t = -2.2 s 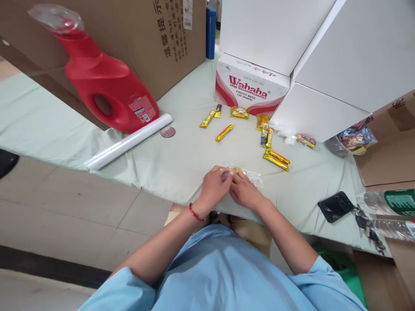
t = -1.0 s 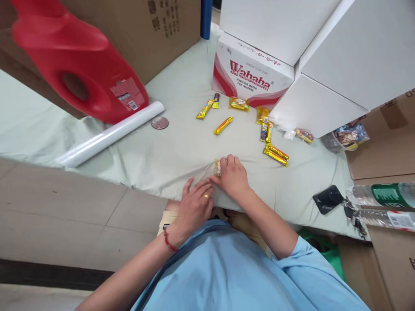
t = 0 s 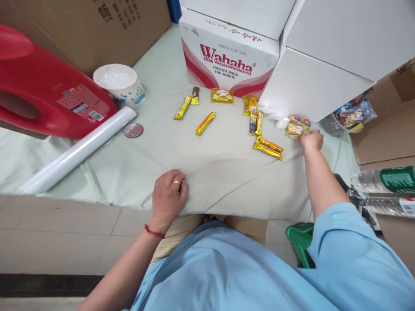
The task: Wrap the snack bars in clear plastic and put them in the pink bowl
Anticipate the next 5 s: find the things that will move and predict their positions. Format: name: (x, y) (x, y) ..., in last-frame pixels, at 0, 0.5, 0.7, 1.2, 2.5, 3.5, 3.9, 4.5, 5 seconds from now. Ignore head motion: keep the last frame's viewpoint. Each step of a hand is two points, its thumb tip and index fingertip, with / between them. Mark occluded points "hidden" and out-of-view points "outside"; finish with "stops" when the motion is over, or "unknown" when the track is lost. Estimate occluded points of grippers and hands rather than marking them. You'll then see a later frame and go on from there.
clear plastic wrap sheet: (282, 123) (282, 123) (282, 123) (272, 140) (217, 193) (218, 190) (218, 187) (216, 183) (224, 182)
left hand: (182, 182)/(187, 177) (181, 182)/(186, 177) (181, 182)/(187, 177) (183, 186)/(190, 182) (210, 192)/(210, 198) (195, 194)/(193, 198) (194, 191)/(187, 186) (230, 194)/(232, 195) (181, 177)/(177, 180)
right hand: (305, 131)/(304, 129) (295, 124)/(298, 117) (297, 116)/(296, 117) (275, 146)/(278, 148) (225, 193)/(226, 194) (238, 190)/(235, 188) (237, 193)/(236, 189) (231, 203)/(228, 193) (255, 183)/(253, 186)

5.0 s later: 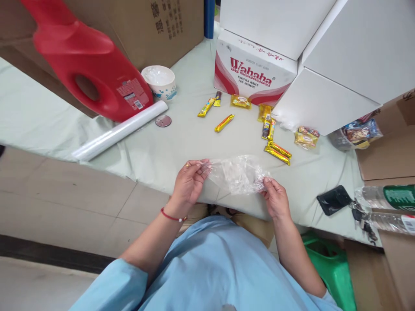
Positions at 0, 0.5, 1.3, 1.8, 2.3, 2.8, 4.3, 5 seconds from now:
yellow snack cake packet: (265, 112) (265, 112) (265, 112) (265, 112) (265, 112) (265, 112) (263, 108) (224, 169)
clear plastic wrap sheet: (237, 174) (226, 185) (218, 178) (236, 173) (234, 172) (229, 170) (229, 171) (233, 175)
left hand: (203, 163)/(198, 165) (189, 158)/(184, 163) (205, 151)/(202, 141) (214, 178)/(218, 163) (218, 180)/(217, 161) (215, 185)/(214, 160) (204, 183)/(208, 162) (203, 182)/(208, 162)
right hand: (264, 178)/(262, 182) (247, 188)/(252, 173) (243, 172)/(247, 174) (268, 151)/(268, 145) (248, 187)/(250, 192) (256, 173)/(261, 177) (258, 112)/(268, 110) (229, 175)/(221, 165)

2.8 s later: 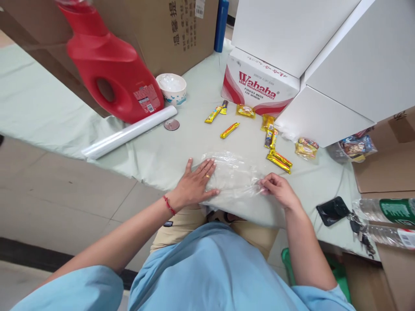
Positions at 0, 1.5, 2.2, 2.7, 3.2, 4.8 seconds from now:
yellow snack cake packet: (268, 122) (266, 119) (228, 175) (230, 177) (228, 176) (225, 173)
clear plastic wrap sheet: (233, 176) (233, 177) (236, 181) (232, 183) (228, 167) (219, 172)
left hand: (219, 190)/(219, 165) (208, 187)/(213, 167) (207, 187)/(213, 168) (194, 202)/(206, 194) (197, 159)/(197, 157) unknown
right hand: (260, 180)/(263, 184) (261, 122)/(271, 121) (233, 181)/(226, 171) (253, 217)/(249, 204) (260, 173)/(256, 171) (225, 186)/(218, 182)

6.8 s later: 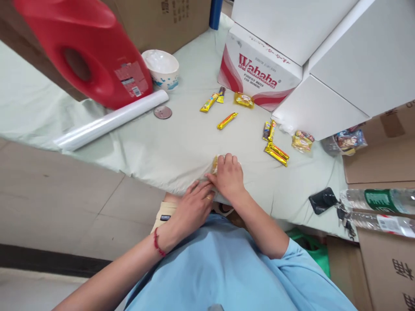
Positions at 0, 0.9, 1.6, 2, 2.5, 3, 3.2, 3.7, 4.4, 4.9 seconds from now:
yellow snack cake packet: (218, 164) (305, 159) (302, 161) (300, 160) (300, 160) (299, 161) (299, 160) (298, 161) (302, 161) (256, 175)
clear plastic wrap sheet: (220, 164) (305, 159) (302, 161) (300, 160) (300, 160) (299, 161) (299, 160) (298, 161) (302, 161) (256, 175)
white paper bowl with blue pattern: (161, 69) (161, 69) (187, 77) (248, 178) (244, 180) stops
wad of plastic wrap sheets: (160, 63) (160, 63) (187, 72) (248, 177) (245, 184) (244, 184) (246, 182) (257, 135) (292, 120) (292, 120)
left hand: (211, 199)/(217, 197) (185, 157)/(190, 154) (190, 92)/(190, 94) (228, 197)/(249, 191) (241, 179)/(246, 181) (245, 180)/(240, 184) (242, 178)/(245, 179) (272, 136)/(263, 133) (267, 125)/(262, 122) (235, 169)/(228, 168)
right hand: (209, 171)/(218, 162) (306, 162)/(314, 162) (307, 165)/(311, 162) (306, 164)/(309, 161) (306, 162)/(309, 160) (305, 163)/(307, 160) (305, 163)/(307, 160) (306, 163)/(306, 160) (312, 164)/(312, 162) (268, 167)/(260, 159)

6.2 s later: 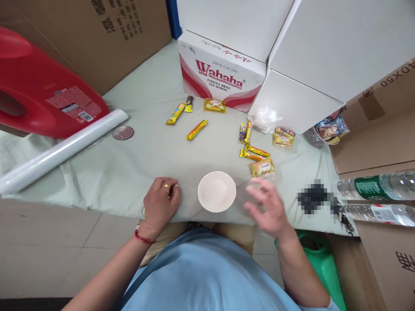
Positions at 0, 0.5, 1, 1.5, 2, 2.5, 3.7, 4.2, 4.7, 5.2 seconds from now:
yellow snack cake packet: (262, 168) (262, 168) (262, 168) (262, 168) (258, 169) (283, 157) (284, 153) stops
clear plastic wrap sheet: (262, 168) (262, 168) (262, 168) (262, 168) (258, 169) (283, 157) (284, 153) stops
white paper bowl with blue pattern: (217, 192) (284, 150) (348, 111) stops
small folded plastic wrap sheet: hidden hidden hidden hidden hidden hidden (245, 150) (208, 197) (193, 192) (173, 192)
clear plastic wrap sheet: hidden hidden hidden hidden hidden hidden (254, 150) (226, 191) (262, 162) (224, 188)
left hand: (176, 185)/(179, 185) (179, 185)/(180, 185) (178, 185)/(180, 185) (178, 185)/(180, 184) (178, 185)/(180, 185) (178, 185)/(180, 185) (176, 187)/(181, 187) (221, 196)/(217, 192) (195, 189)/(195, 190) (208, 207)/(207, 199)

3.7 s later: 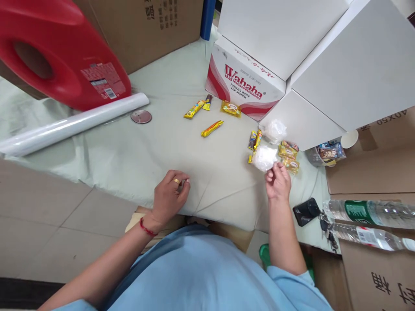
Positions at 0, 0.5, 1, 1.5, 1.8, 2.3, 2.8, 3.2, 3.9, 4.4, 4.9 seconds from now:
small folded plastic wrap sheet: (263, 157) (232, 194) (216, 187) (208, 183) stops
clear plastic wrap sheet: (266, 158) (235, 192) (272, 170) (233, 189) (223, 195) (224, 197) (217, 199) (229, 219) (243, 216) (205, 204) (203, 200)
left hand: (188, 180)/(190, 181) (230, 195)/(226, 191) (207, 185)/(204, 186) (218, 205)/(218, 196) (215, 199)/(218, 200) (208, 187)/(202, 190) (213, 192)/(207, 196) (200, 187)/(197, 188) (229, 206)/(220, 206) (196, 186)/(193, 181) (190, 181)/(183, 179)
right hand: (274, 162)/(275, 165) (241, 197)/(241, 194) (278, 177)/(281, 179) (243, 189)/(246, 191) (231, 195)/(229, 195) (248, 197)/(248, 194) (227, 205)/(225, 203) (250, 200)/(251, 202) (261, 201)/(262, 201) (252, 210)/(250, 204) (208, 219)/(208, 215)

